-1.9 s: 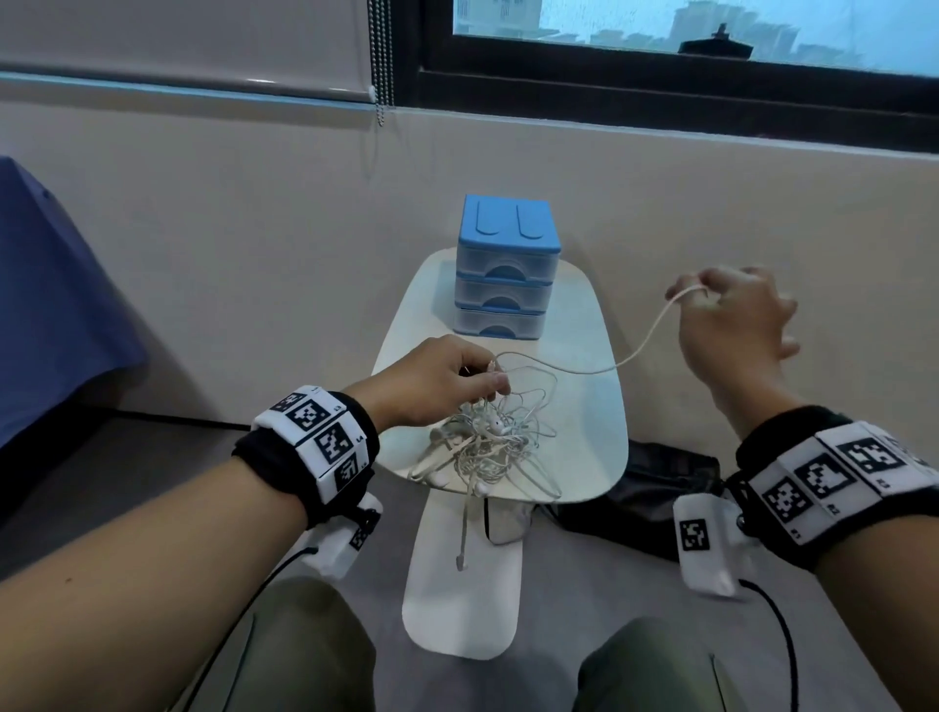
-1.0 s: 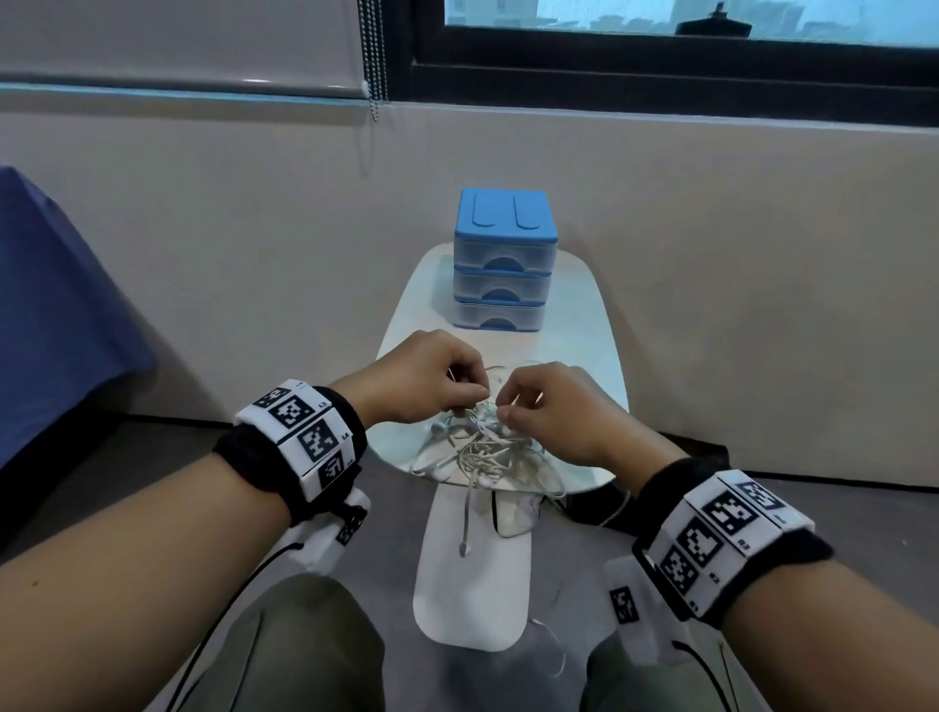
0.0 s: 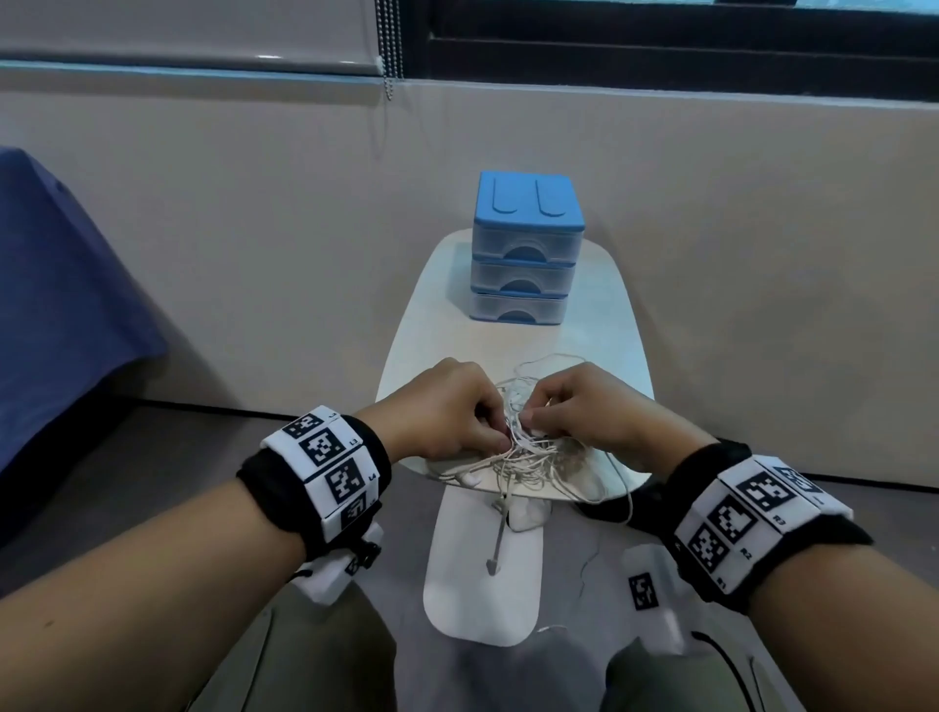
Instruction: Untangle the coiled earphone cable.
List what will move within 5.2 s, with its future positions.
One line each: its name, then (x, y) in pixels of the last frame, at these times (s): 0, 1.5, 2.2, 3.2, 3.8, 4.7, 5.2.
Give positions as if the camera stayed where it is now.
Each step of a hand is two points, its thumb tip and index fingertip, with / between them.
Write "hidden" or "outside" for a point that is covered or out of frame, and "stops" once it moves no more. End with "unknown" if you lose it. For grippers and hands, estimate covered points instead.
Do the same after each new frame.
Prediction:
tangled white earphone cable: (521, 448) (524, 437) (523, 448) (527, 448) (515, 416) (522, 377) (542, 394)
left hand: (508, 447)/(503, 442) (527, 391)/(520, 393) (509, 413)/(531, 401) (538, 405)/(559, 368) (515, 332)/(536, 310) (539, 266)/(549, 262) (567, 329)/(566, 320)
right hand: (526, 423)/(529, 430) (525, 412)/(532, 426) (530, 418)/(533, 422) (545, 407)/(546, 409) (539, 350)/(549, 366) (535, 292)/(539, 329) (553, 166)/(537, 205)

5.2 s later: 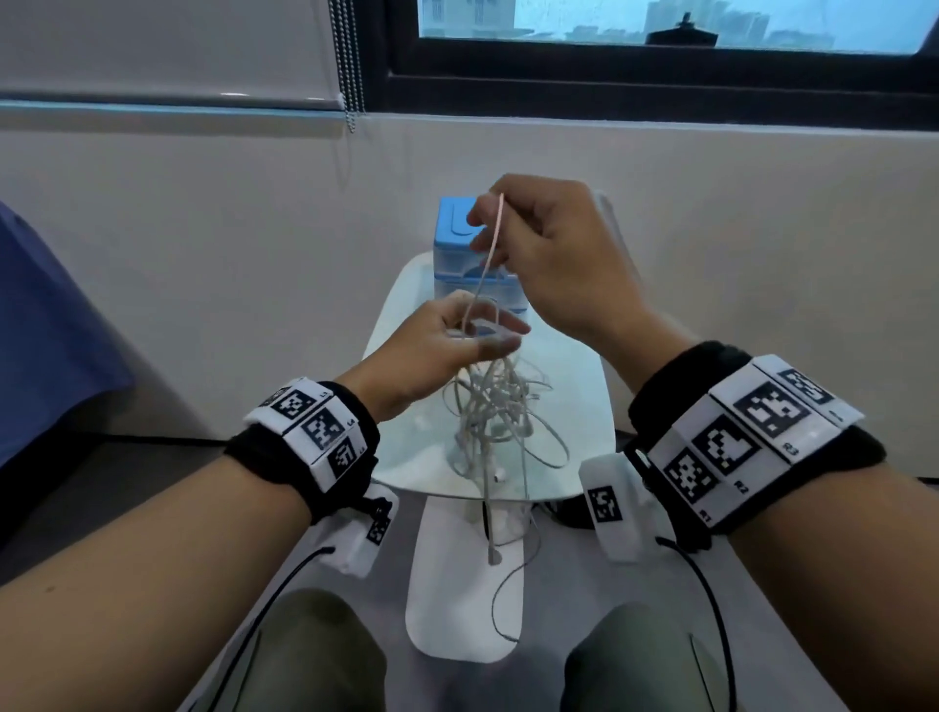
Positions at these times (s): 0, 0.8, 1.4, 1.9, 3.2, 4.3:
tangled white earphone cable: (496, 399) (471, 390) (480, 441) (480, 443) (481, 442) (495, 419)
left hand: (517, 339)/(516, 331) (516, 238)/(532, 253) (529, 390)/(525, 395) (499, 377)/(501, 400) (485, 420)/(484, 413) (484, 390)/(485, 355)
right hand: (491, 194)/(480, 229) (461, 334)/(483, 290) (545, 120)/(512, 167) (626, 85)/(596, 108) (514, 375)/(520, 396) (549, 344)/(553, 356)

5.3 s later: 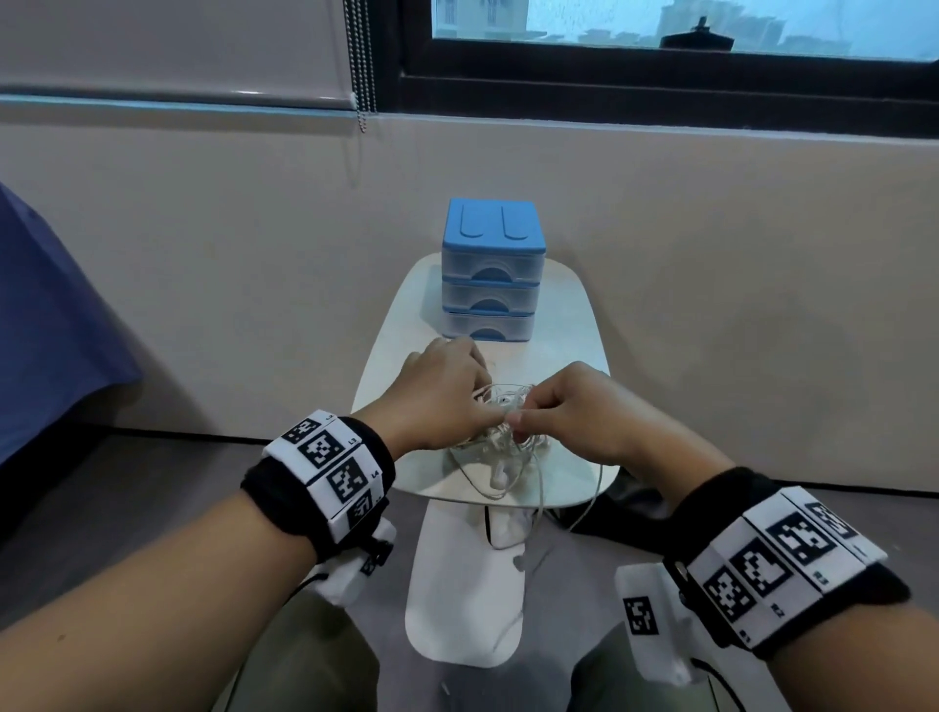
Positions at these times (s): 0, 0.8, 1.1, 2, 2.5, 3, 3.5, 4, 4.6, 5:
tangled white earphone cable: (503, 436) (506, 433) (504, 420) (524, 438) (524, 430) (517, 412) (511, 422) (511, 431) stops
left hand: (512, 408)/(476, 415) (519, 404)/(531, 370) (479, 411)/(499, 386) (522, 424)/(518, 416) (512, 402)/(508, 401) (499, 357)/(492, 358) (546, 354)/(543, 362) (513, 273)/(526, 276) (521, 321)/(524, 343) (510, 319)/(515, 288)
right hand: (506, 417)/(521, 440) (521, 420)/(533, 432) (522, 415)/(534, 428) (527, 419)/(534, 432) (515, 352)/(523, 346) (509, 340)/(539, 367) (529, 297)/(513, 286) (514, 336)/(515, 368) (518, 326)/(571, 242) (524, 269)/(514, 314)

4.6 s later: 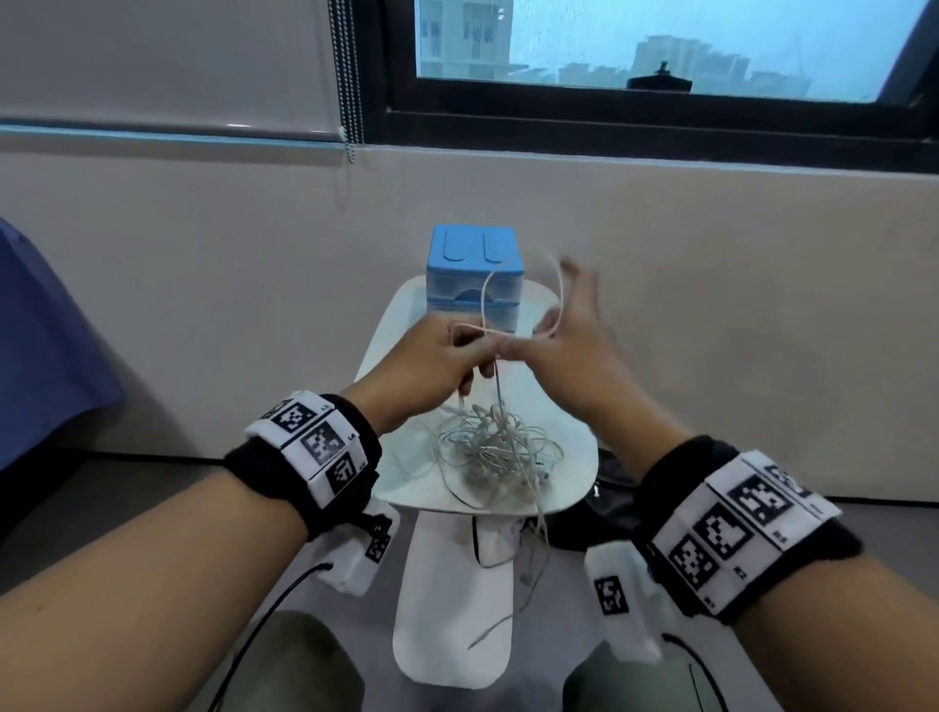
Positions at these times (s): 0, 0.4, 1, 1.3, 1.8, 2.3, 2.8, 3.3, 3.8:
tangled white earphone cable: (496, 445) (493, 443) (499, 457) (491, 450) (496, 454) (484, 454) (515, 450) (479, 424) (470, 427)
left hand: (498, 339)/(502, 359) (489, 338)/(493, 308) (509, 420)/(504, 431) (487, 357)/(490, 389) (495, 394)/(518, 331) (487, 363)/(511, 334) (504, 461)/(501, 441) (475, 386)/(463, 401) (474, 418)/(461, 398)
right hand: (495, 344)/(543, 267) (500, 291)/(492, 333) (614, 52)/(591, 64) (660, 178)/(641, 182) (593, 420)/(578, 413) (497, 390)/(491, 406) (550, 418)/(556, 431) (511, 391)/(512, 414) (504, 409)/(494, 427)

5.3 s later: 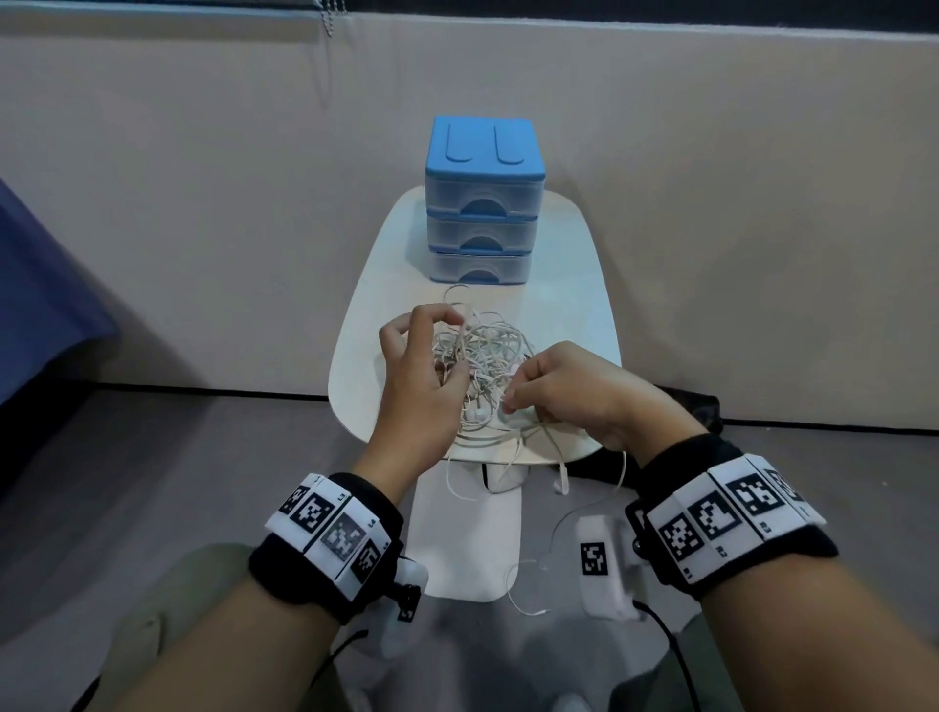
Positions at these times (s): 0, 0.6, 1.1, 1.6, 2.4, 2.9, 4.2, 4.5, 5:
left hand: (463, 361)/(470, 320) (486, 384)/(485, 385) (494, 373)/(486, 367) (480, 370)/(486, 367) (496, 368)/(496, 363) (504, 364)/(500, 357) (496, 344)/(498, 344) (496, 344)/(492, 344) (497, 352)/(489, 352)
right hand: (511, 407)/(510, 412) (510, 401)/(519, 398) (517, 388)/(513, 392) (514, 382)/(516, 387) (495, 363)/(503, 375) (507, 361)/(509, 382) (505, 343)/(505, 353) (500, 352)/(501, 354) (511, 360)/(513, 358)

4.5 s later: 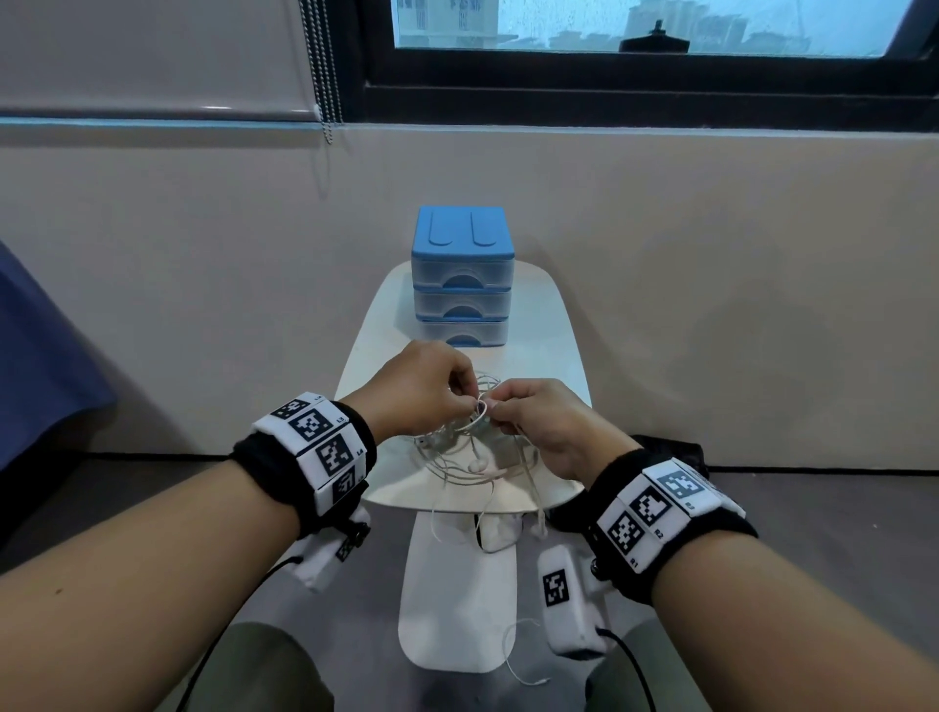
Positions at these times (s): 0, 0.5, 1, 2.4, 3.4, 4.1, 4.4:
tangled white earphone cable: (469, 435) (474, 434) (471, 436) (469, 425) (469, 445) (457, 458) (453, 447)
left hand: (476, 402)/(473, 402) (477, 409)/(470, 409) (474, 419)/(467, 414) (448, 387)/(443, 386) (500, 375)/(493, 392) (515, 416)/(500, 389) (486, 340)/(484, 356)
right hand: (481, 409)/(481, 410) (491, 416)/(492, 414) (489, 429)/(484, 417) (518, 418)/(521, 434) (462, 314)/(473, 326) (499, 325)/(498, 331) (482, 322)/(490, 301)

